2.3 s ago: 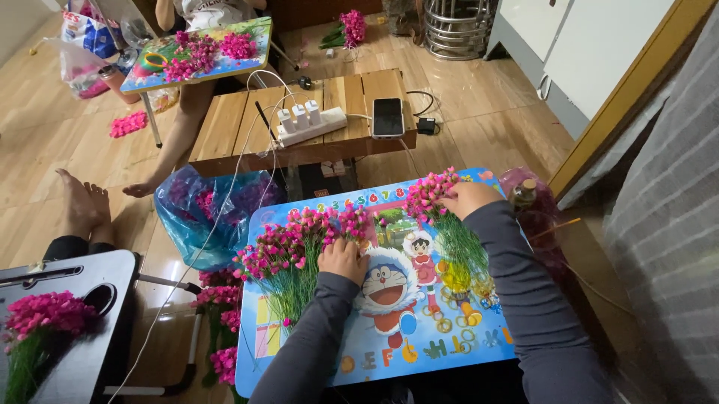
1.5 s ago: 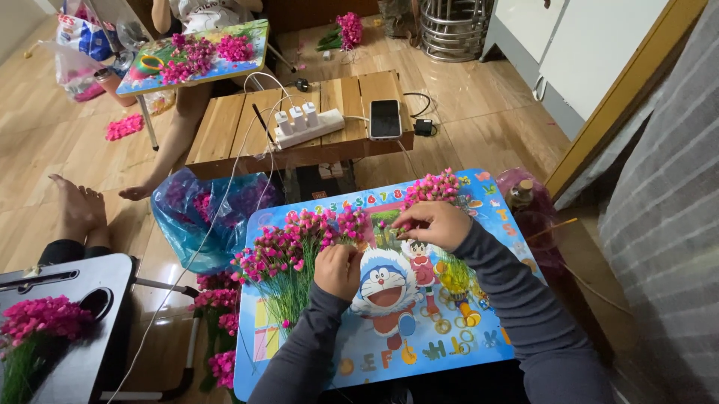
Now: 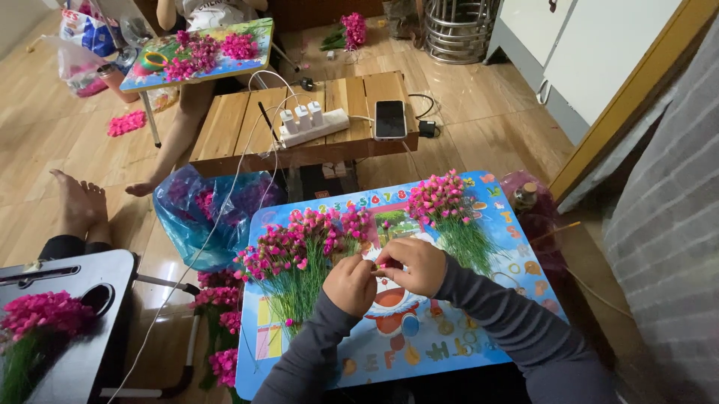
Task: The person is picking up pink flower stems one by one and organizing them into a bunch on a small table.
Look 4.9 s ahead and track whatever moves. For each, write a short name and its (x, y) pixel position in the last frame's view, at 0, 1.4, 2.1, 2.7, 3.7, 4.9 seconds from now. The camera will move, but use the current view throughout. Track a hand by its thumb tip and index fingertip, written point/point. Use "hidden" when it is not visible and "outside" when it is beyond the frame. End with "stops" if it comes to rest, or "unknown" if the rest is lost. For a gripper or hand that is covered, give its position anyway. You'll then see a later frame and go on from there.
pink flower stem: (380, 267) (383, 263) (376, 250) (374, 253) (370, 251) (369, 256)
left hand: (373, 269)/(373, 268) (375, 274)/(379, 280) (369, 264)/(371, 260) (366, 262)/(370, 253) (363, 264)/(370, 252) (370, 261)/(368, 262)
right hand: (380, 271)/(380, 266) (382, 260)/(386, 260) (376, 255)/(380, 251) (381, 271)/(380, 268) (381, 254)/(379, 255) (378, 254)/(378, 256)

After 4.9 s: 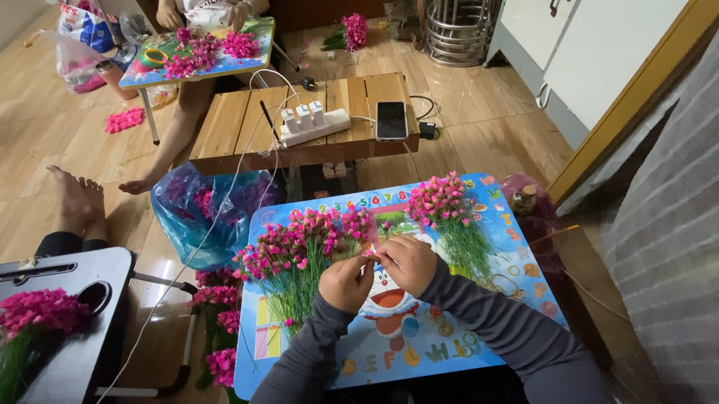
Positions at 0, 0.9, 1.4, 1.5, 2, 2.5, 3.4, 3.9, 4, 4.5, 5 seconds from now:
pink flower stem: (370, 256) (369, 255) (371, 252) (371, 255) (369, 259) (374, 260) (378, 260) (378, 271) (378, 271) (375, 257) (382, 257)
left hand: (370, 260)/(369, 261) (365, 262)/(367, 261) (365, 259)/(372, 255) (368, 263)/(375, 260) (378, 267)/(374, 262) (378, 267)/(376, 267) (371, 268)/(375, 266) (373, 276)/(375, 275) (373, 276)/(376, 276) (368, 269)/(374, 266) (369, 275)/(375, 266)
right hand: (378, 254)/(379, 256) (378, 259)/(379, 265) (380, 253)/(382, 265) (377, 258)/(383, 272) (375, 260)/(380, 269) (379, 259)/(384, 266) (387, 259)/(389, 259) (381, 272)/(378, 266) (378, 270)/(377, 265) (380, 260)/(380, 250) (384, 254)/(385, 257)

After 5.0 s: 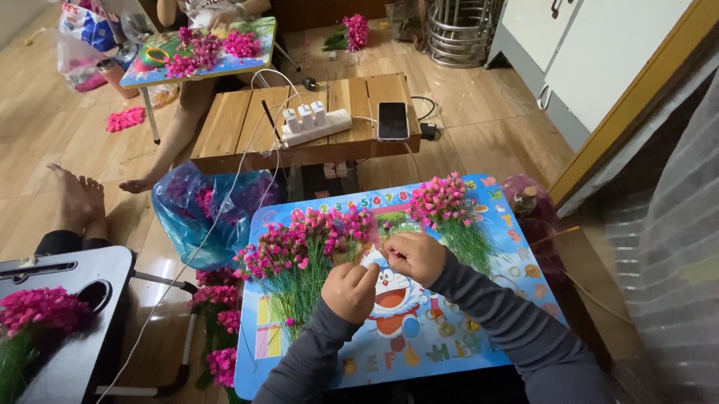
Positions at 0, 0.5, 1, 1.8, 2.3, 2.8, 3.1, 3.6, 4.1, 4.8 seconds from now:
pink flower stem: (384, 257) (382, 252) (379, 252) (382, 265) (382, 280) (383, 268) stops
left hand: (371, 274)/(378, 266) (370, 267)/(378, 256) (379, 265)/(380, 250) (374, 271)/(383, 268) (372, 283)/(376, 283) (375, 279)/(379, 272) (374, 285)/(383, 271) (376, 280)/(384, 266) (383, 284)/(388, 270) (377, 279)/(385, 269)
right hand: (387, 253)/(388, 257) (396, 243)/(392, 253) (388, 251)/(387, 260) (390, 267)/(398, 273) (396, 284)/(397, 282) (396, 270)/(390, 269) (391, 268)/(394, 266) (388, 264)/(388, 264) (391, 262)/(407, 269) (392, 259)/(409, 266)

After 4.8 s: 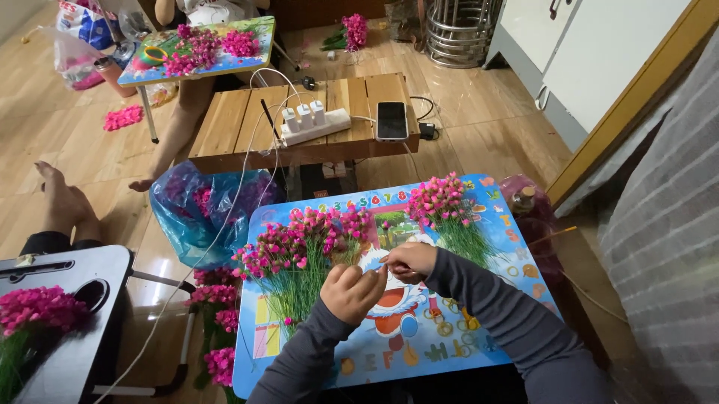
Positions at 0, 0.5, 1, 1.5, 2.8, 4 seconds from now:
pink flower stem: (384, 264) (379, 259) (379, 259) (382, 253) (402, 245) hidden
left hand: (376, 279)/(385, 269) (374, 268)/(374, 268) (372, 271)/(378, 270) (377, 272)/(375, 270) (400, 290)/(393, 301) (419, 300)/(399, 309)
right hand: (391, 259)/(408, 266) (387, 254)/(397, 265) (389, 248)/(399, 277) (393, 244)/(393, 250) (408, 251)/(408, 243) (430, 213)/(427, 206)

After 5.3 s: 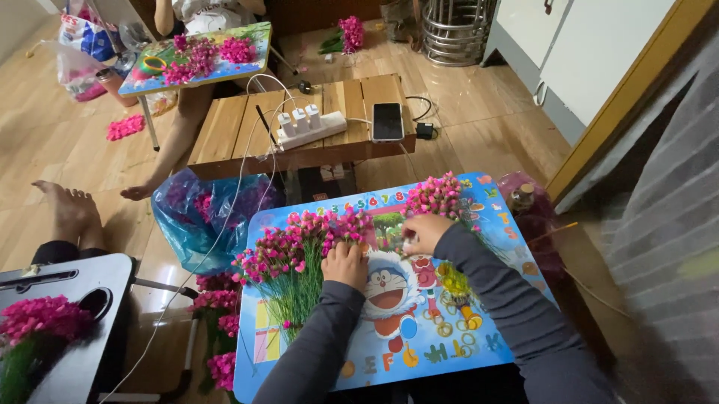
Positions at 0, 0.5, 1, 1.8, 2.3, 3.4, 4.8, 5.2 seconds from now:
pink flower stem: hidden (341, 238) (366, 247) (371, 272) (380, 269) (379, 263) (381, 264) (384, 266)
left hand: (369, 260)/(357, 256) (342, 245)/(343, 247) (364, 266)/(364, 268) (361, 268)/(374, 271) (375, 276)/(383, 278) (374, 276)/(374, 268) (369, 274)/(371, 271) (370, 277)/(370, 275)
right hand: (405, 252)/(406, 237) (424, 204)/(427, 201) (379, 260)/(372, 231) (377, 271)/(370, 270) (374, 276)/(371, 257) (376, 258)/(389, 264) (379, 272)/(381, 266) (384, 266)/(393, 263)

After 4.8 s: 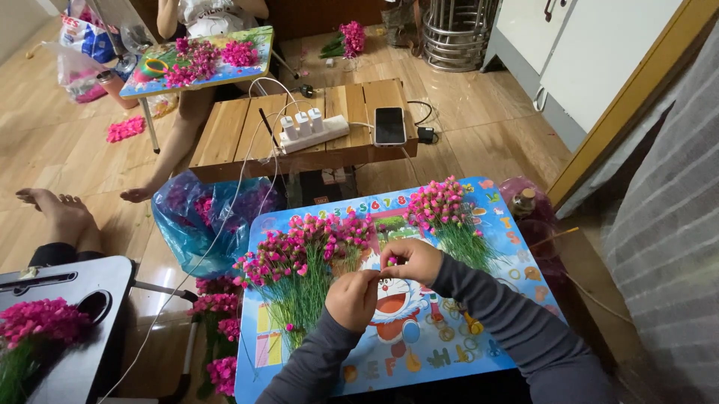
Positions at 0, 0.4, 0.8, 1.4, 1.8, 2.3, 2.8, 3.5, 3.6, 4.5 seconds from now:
pink flower stem: (386, 267) (390, 269) (384, 261) (383, 267) (382, 264) (378, 263) (376, 260) (377, 273) stops
left hand: (375, 277)/(377, 274) (376, 281)/(376, 278) (370, 275)/(370, 271) (376, 277)/(378, 269) (376, 280)/(378, 273) (372, 276)/(374, 273) (365, 274)/(369, 260) (370, 278)/(369, 271) (370, 278)/(369, 273) (368, 279)/(371, 277)
right hand: (384, 276)/(386, 270) (390, 269)/(399, 267) (387, 287)/(376, 252) (391, 271)/(384, 260) (387, 263)/(394, 269) (386, 262)/(386, 273) (381, 266)/(381, 278) (383, 284)/(389, 282) stops

